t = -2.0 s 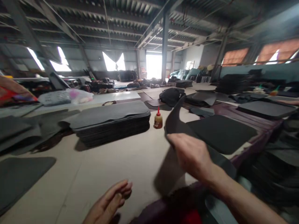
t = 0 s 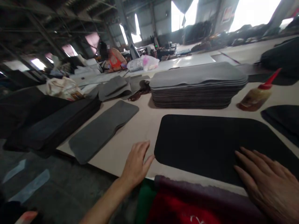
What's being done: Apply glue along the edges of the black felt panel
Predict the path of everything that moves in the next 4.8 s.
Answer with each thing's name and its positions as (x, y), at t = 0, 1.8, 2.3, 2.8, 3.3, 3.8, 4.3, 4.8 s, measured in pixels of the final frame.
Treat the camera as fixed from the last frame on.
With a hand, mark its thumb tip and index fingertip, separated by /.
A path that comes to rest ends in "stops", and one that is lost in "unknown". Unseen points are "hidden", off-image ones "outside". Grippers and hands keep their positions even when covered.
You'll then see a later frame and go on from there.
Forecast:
glue bottle with red nozzle: (256, 97) hidden (216, 137) (203, 140) (186, 151) (183, 151) (180, 137) (177, 117)

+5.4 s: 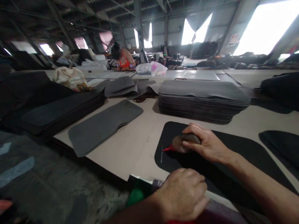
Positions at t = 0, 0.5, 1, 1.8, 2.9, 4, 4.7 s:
glue bottle with red nozzle: (183, 143) (183, 132) (183, 142) (182, 119) outside (194, 117) (237, 124)
left hand: (211, 203)/(205, 189) (211, 203)/(206, 190) (211, 203)/(206, 190) (209, 204)/(205, 190) (188, 167)/(187, 158) (190, 173)/(187, 157) (190, 173)/(188, 158)
right hand: (184, 141)/(185, 138) (183, 130)/(183, 127) (183, 138)/(183, 135) (184, 117)/(184, 114) outside (196, 117)/(195, 112) (237, 123)/(235, 117)

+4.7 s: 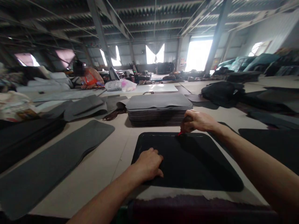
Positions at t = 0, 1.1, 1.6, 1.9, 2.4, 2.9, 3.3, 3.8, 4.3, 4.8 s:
glue bottle with red nozzle: (187, 124) (221, 129) (226, 132) (242, 144) (278, 178) (219, 170) (182, 165) (161, 163) (174, 159) (155, 145)
left hand: (163, 178)/(160, 164) (162, 176)/(161, 162) (162, 175)/(161, 160) (162, 175)/(162, 160) (161, 173)/(163, 158) (161, 171)/(162, 159) (141, 152)/(148, 150) (131, 168)/(134, 169) (130, 169)/(131, 172) (130, 169)/(130, 173)
right hand: (186, 124)/(185, 119) (224, 127)/(223, 123) (226, 129)/(227, 126) (244, 143)/(244, 139) (278, 178)/(278, 170) (220, 169)/(220, 163) (182, 165)/(182, 159) (161, 162)/(160, 156) (174, 160)/(173, 154) (157, 146)/(156, 141)

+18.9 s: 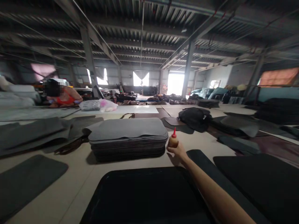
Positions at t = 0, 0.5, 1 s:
glue bottle with red nozzle: hidden (175, 141) (113, 214)

